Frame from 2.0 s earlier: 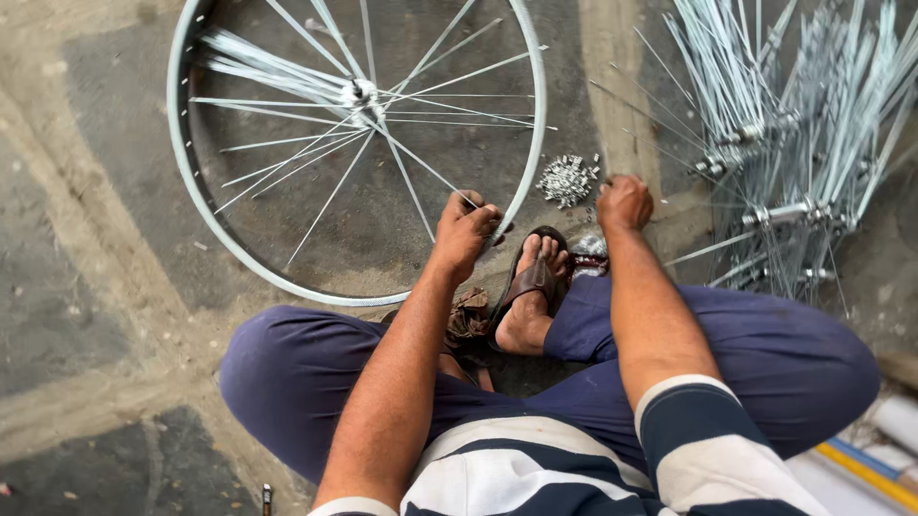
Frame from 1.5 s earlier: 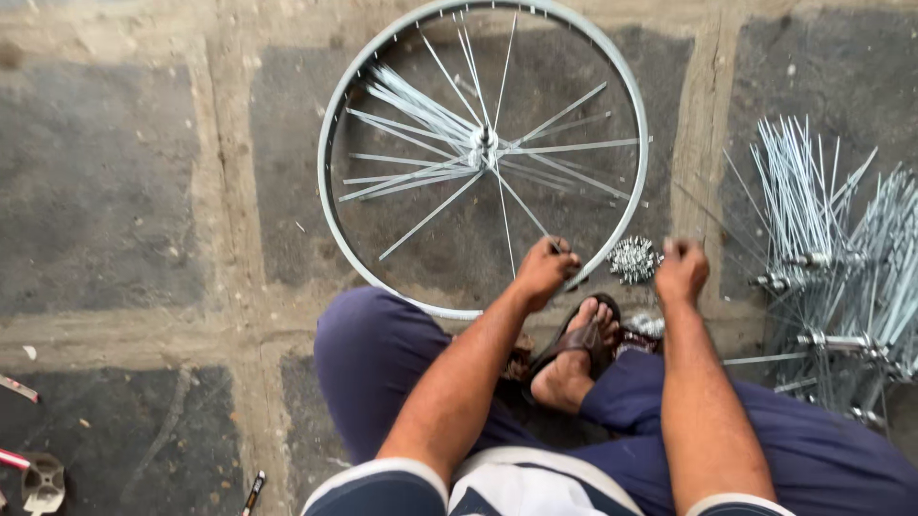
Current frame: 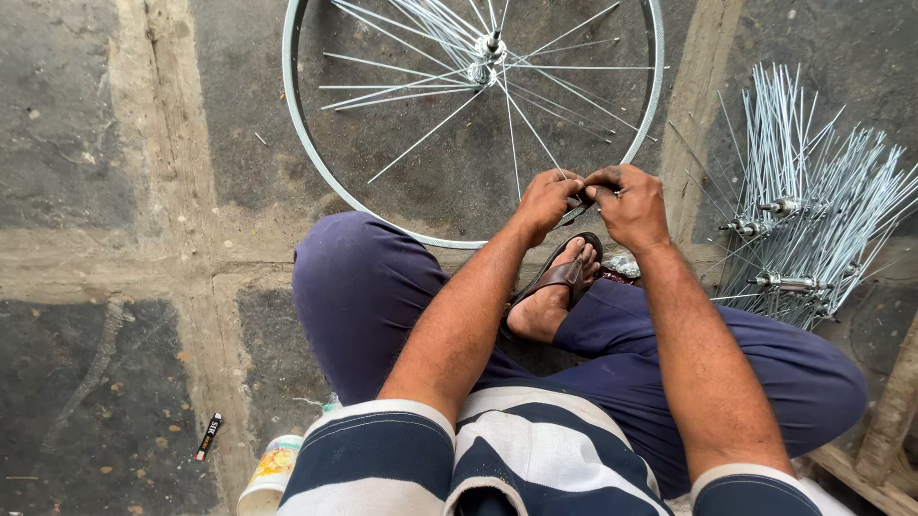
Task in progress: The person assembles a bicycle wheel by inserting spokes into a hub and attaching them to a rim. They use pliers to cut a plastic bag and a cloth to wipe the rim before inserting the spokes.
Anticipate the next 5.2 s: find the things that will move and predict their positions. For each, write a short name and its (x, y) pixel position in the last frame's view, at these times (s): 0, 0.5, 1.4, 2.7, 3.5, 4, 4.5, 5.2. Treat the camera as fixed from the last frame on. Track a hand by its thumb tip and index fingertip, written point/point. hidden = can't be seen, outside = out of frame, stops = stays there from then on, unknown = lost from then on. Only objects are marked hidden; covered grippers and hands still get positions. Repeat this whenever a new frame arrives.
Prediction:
small metal spoke nipple: (584, 188) (588, 182) (598, 185) (600, 187) (604, 186) (609, 188) hidden hidden
left hand: (578, 183)/(582, 184) (582, 182)/(585, 183) (594, 186)/(595, 186) (596, 187)/(599, 186) (595, 188)/(598, 187) (602, 183)/(599, 192) (601, 171)/(598, 171) (607, 164)/(602, 173)
right hand: (593, 189)/(588, 183) (589, 182)/(590, 176) (602, 184)/(614, 178) (597, 190)/(598, 180) (606, 193)/(611, 186) (608, 190)/(616, 188) (597, 227)/(600, 221) (623, 198)/(625, 191)

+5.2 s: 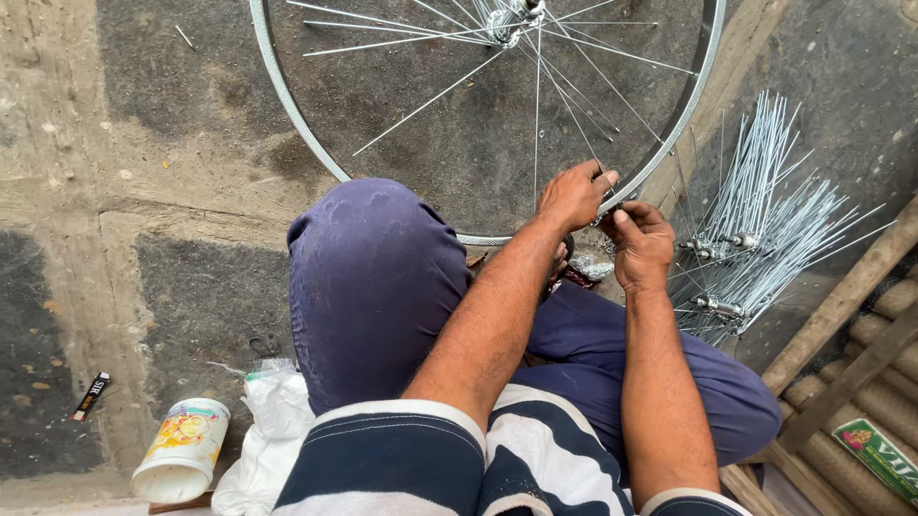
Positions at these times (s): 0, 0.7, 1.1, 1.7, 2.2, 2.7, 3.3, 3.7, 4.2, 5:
silver bicycle wheel with hub and loose spokes: (496, 24) (495, 20) (498, 20) (506, 13) (509, 18) (510, 21) (505, 13) (506, 11) (505, 14) (534, 13)
left hand: (613, 174)/(602, 179) (612, 175)/(601, 185) (617, 181)/(602, 183) (622, 173)/(612, 176) (616, 172)/(606, 176) (612, 175)/(600, 179) (610, 173)/(596, 177) (609, 173)/(595, 180) (608, 172)/(593, 176) (627, 195)/(600, 199)
right hand: (619, 214)/(624, 207) (620, 204)/(641, 197) (622, 203)/(644, 196) (628, 203)/(652, 195) (627, 202)/(644, 195) (625, 194)/(610, 205) (635, 192)/(603, 213) (630, 189)/(602, 204) (629, 189)/(607, 188) (570, 153)/(560, 145)

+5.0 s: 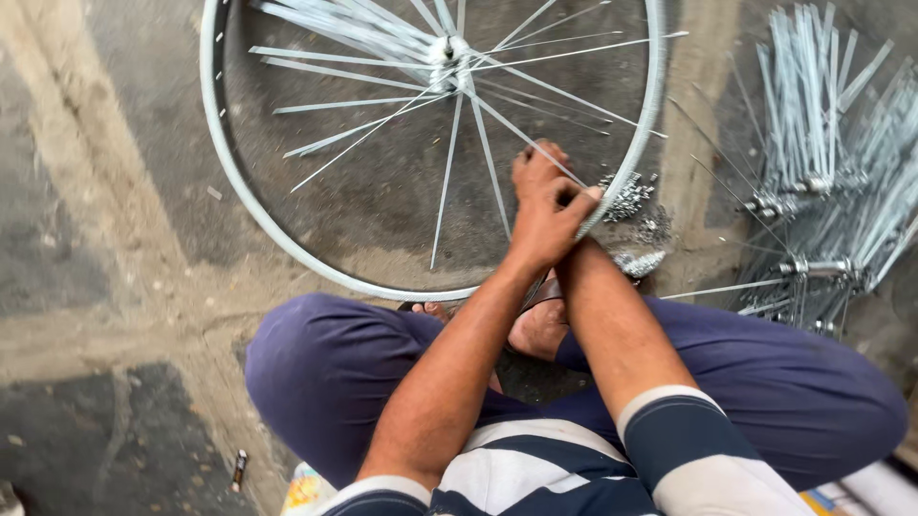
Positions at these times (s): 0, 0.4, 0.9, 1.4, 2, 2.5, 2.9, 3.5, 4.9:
silver bicycle wheel with hub and loose spokes: (442, 72) (440, 72) (435, 72) (432, 84) (425, 85) (427, 82) (430, 79) (448, 74) (451, 65)
small metal spoke nipple: hidden hidden hidden hidden (681, 183) (649, 190) (609, 194) hidden hidden
left hand: (597, 197)/(577, 207) (595, 193)/(580, 202) (590, 189)/(573, 190) (585, 183)/(571, 184) (589, 186)/(574, 186) (590, 185)/(576, 187) (582, 169)/(583, 183) (569, 196)/(559, 199) (587, 176)/(577, 184)
right hand: (561, 160)/(548, 156) (589, 178)/(589, 165) (639, 167)/(660, 175) (638, 140)/(627, 155) (696, 183)/(691, 175) (664, 193)/(664, 181) (619, 193)/(620, 184) (641, 169)/(645, 158) (611, 210)/(628, 204)

